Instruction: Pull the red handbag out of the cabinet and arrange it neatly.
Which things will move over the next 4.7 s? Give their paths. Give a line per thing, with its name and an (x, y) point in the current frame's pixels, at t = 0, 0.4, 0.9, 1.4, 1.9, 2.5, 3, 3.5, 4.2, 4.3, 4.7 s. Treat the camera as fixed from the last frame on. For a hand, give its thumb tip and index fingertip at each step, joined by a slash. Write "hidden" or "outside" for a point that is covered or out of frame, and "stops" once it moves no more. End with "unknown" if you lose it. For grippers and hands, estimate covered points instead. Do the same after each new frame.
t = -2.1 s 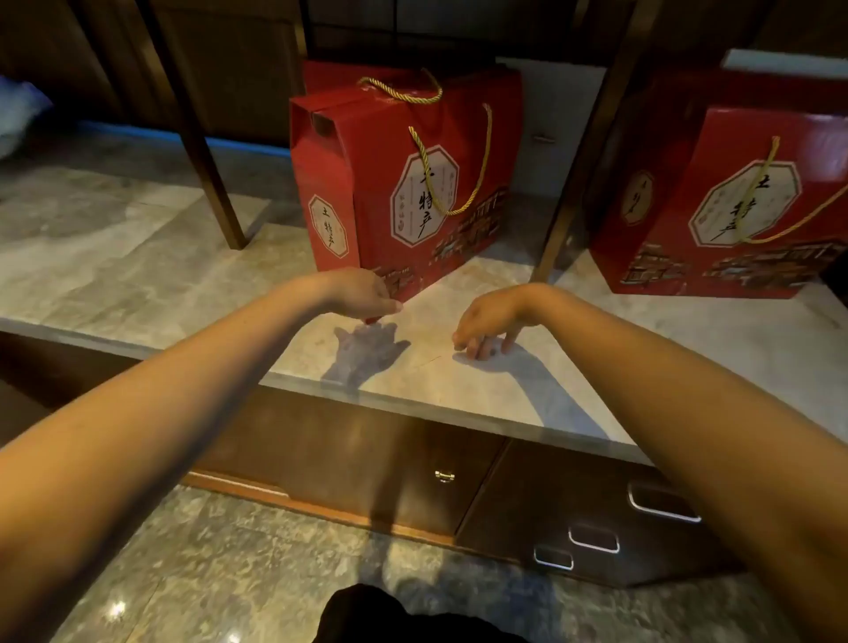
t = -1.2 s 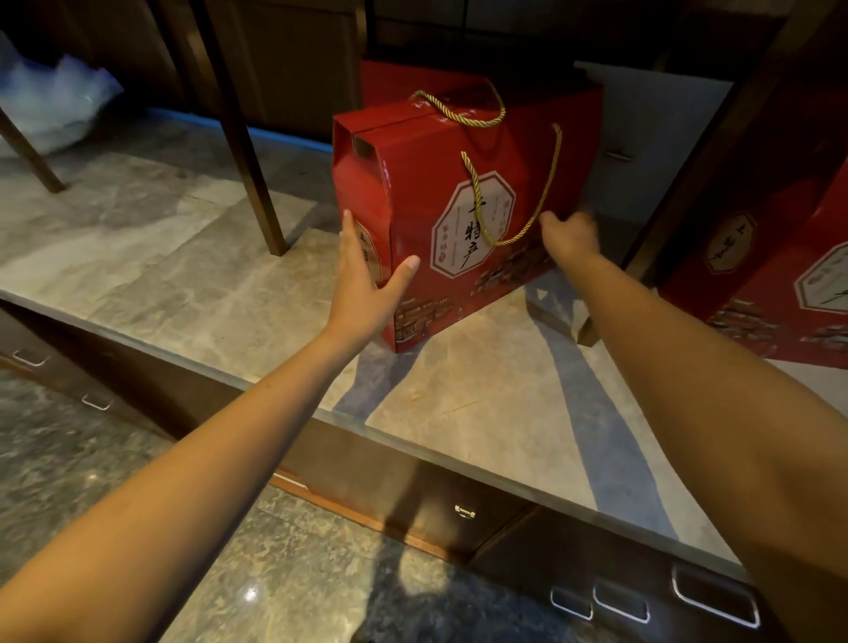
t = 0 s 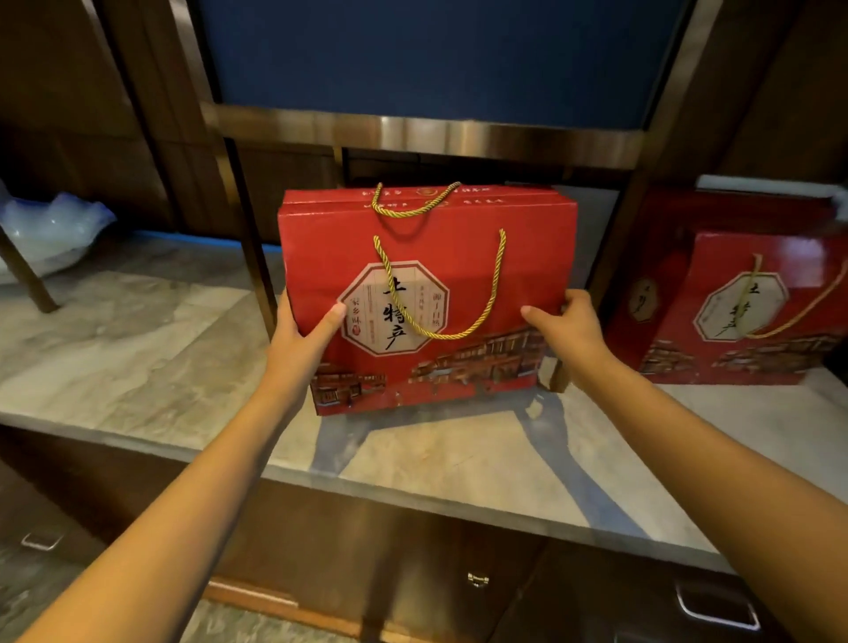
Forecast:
red gift bag with gold rope handles: (428, 302) (483, 316) (626, 333) outside outside (822, 370) (818, 371) (811, 368) stops
left hand: (343, 302)/(318, 272) (400, 311)/(370, 273) (546, 332)/(502, 284) (819, 372)/(733, 328) (809, 365)/(730, 329) (760, 357)/(703, 321) (778, 355)/(723, 311) (711, 251)/(681, 256) (697, 224)/(693, 237) (699, 226)/(699, 240) (707, 223)/(709, 235)
right hand: (526, 301)/(556, 289) (614, 333)/(642, 321) (775, 331)/(801, 309) outside outside outside outside outside outside outside outside

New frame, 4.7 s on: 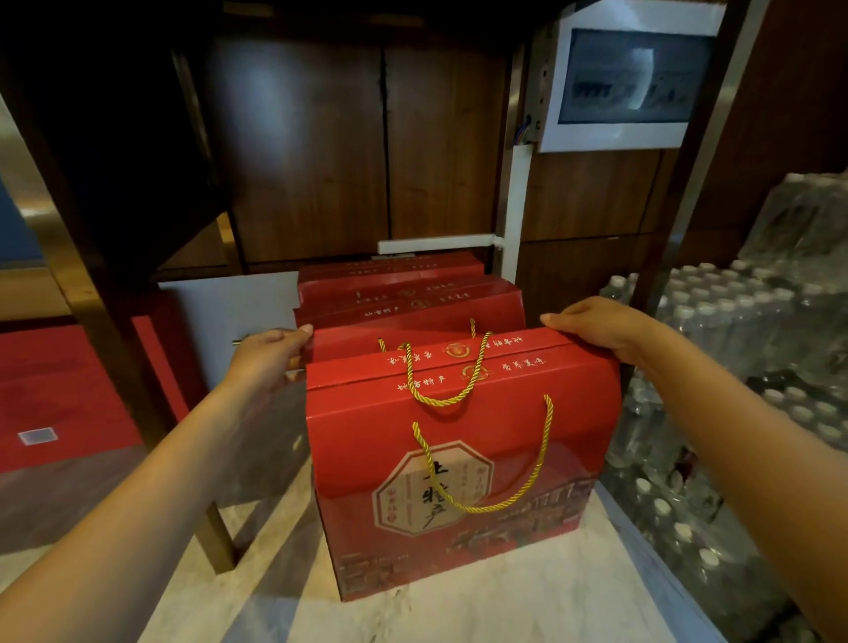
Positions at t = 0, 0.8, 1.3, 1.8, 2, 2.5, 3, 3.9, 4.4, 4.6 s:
red gift bag with gold rope handles: (413, 321) (411, 326) (434, 325) (433, 329) (431, 328) (419, 329) stops
red gift bag with gold rope handles: (392, 277) (392, 277) (392, 277) (392, 277) (392, 277) (392, 277) (392, 277) (398, 283) (394, 292) (395, 295)
left hand: (312, 323)/(316, 337) (309, 322)/(311, 335) (330, 316)/(333, 332) (315, 318)/(323, 325) (315, 320)/(324, 330) (297, 325)/(299, 342) (290, 323)/(294, 349) (312, 274)/(304, 289) (309, 265)/(313, 287) (310, 272)/(309, 280)
right hand: (538, 318)/(539, 339) (506, 290)/(515, 297) (533, 287)/(546, 307) (544, 302)/(550, 324) (542, 301)/(549, 323) (532, 300)/(544, 322) (533, 303)/(536, 330) (480, 268)/(490, 286) (473, 256)/(476, 273) (473, 259)/(475, 273)

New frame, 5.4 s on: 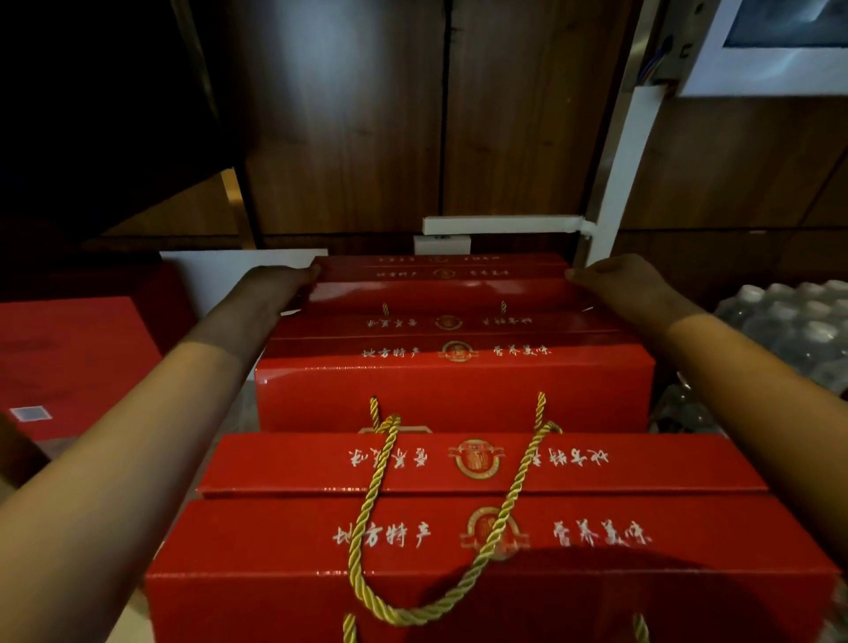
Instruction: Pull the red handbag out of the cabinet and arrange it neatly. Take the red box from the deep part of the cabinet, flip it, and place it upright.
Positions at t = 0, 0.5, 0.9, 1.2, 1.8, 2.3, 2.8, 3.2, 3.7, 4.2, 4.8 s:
red gift bag with gold rope handles: (443, 288) (443, 278) (444, 271) stops
red box with black band: (73, 358) (73, 358) (73, 358) (73, 358) (73, 358) (73, 358) (73, 358) (73, 358) (63, 359) (83, 363) (62, 387)
left hand: (325, 260)/(315, 281) (321, 267)/(312, 283) (317, 283)/(315, 294) (291, 298)/(288, 287) (138, 499)/(173, 482) outside outside outside outside outside outside
right hand: (566, 267)/(564, 287) (564, 277)/(568, 293) (572, 285)/(579, 297) (574, 293)/(576, 293) (389, 598)/(367, 500) outside outside (44, 571)/(97, 569) (86, 411)/(142, 393) (105, 376)/(172, 356) (103, 393)/(156, 376)

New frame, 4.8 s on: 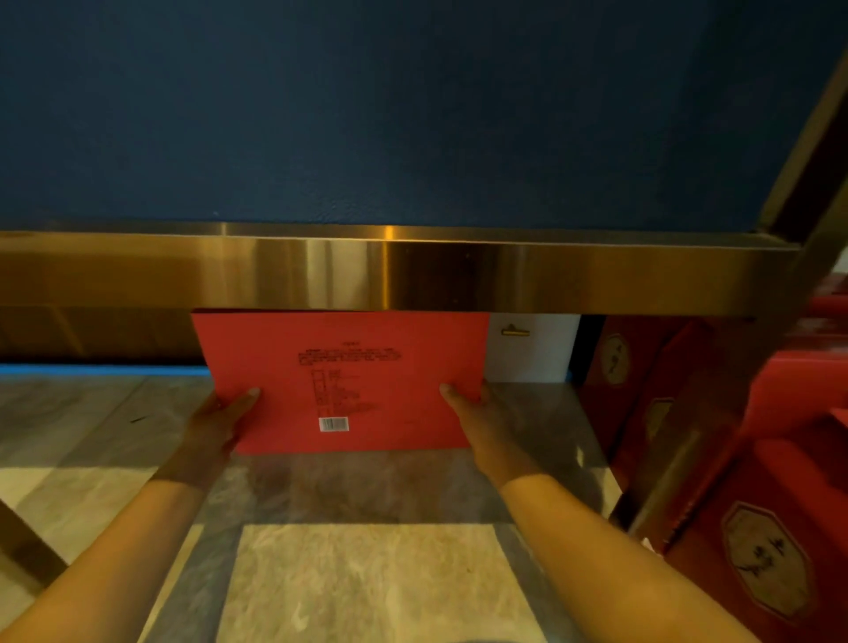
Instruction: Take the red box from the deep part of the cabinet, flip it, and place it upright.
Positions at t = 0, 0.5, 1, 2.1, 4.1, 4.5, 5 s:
red box with black band: (347, 378) (319, 449) outside outside hidden hidden hidden
left hand: (259, 392)/(261, 379) (190, 486)/(188, 478) outside outside/(193, 566) unknown
right hand: (440, 382)/(458, 370) (448, 452)/(469, 430) outside/(517, 599) outside/(328, 606) unknown

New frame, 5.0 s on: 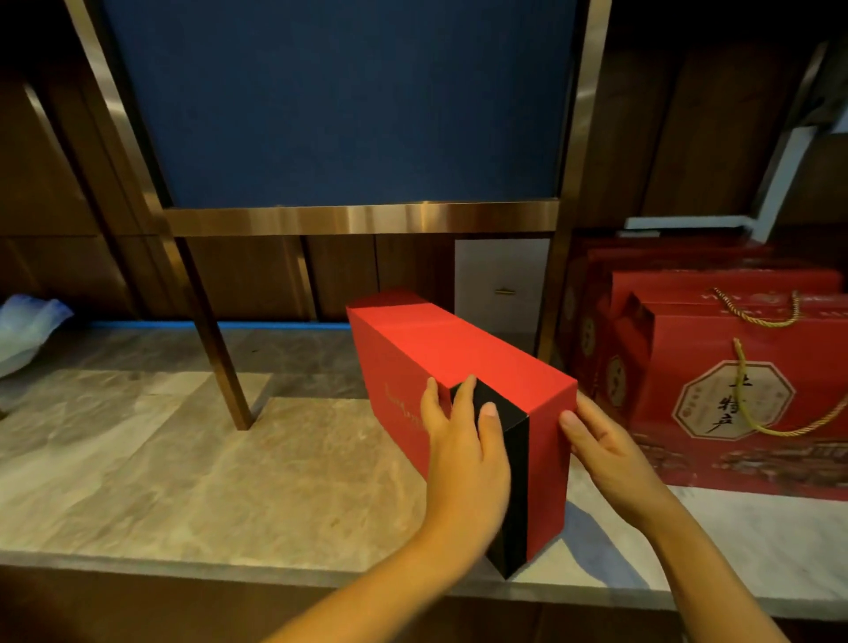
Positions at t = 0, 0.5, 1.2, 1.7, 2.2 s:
red box with black band: (457, 418) (454, 396) (444, 411) (430, 410) (385, 386)
left hand: (484, 394)/(470, 358) (501, 412)/(498, 375) (356, 305)/(322, 301) (323, 322)/(323, 324) (280, 317)/(280, 328)
right hand: (566, 414)/(544, 373) (550, 407)/(554, 371) (503, 436)/(540, 356) (525, 409)/(552, 385) (484, 351)/(504, 344)

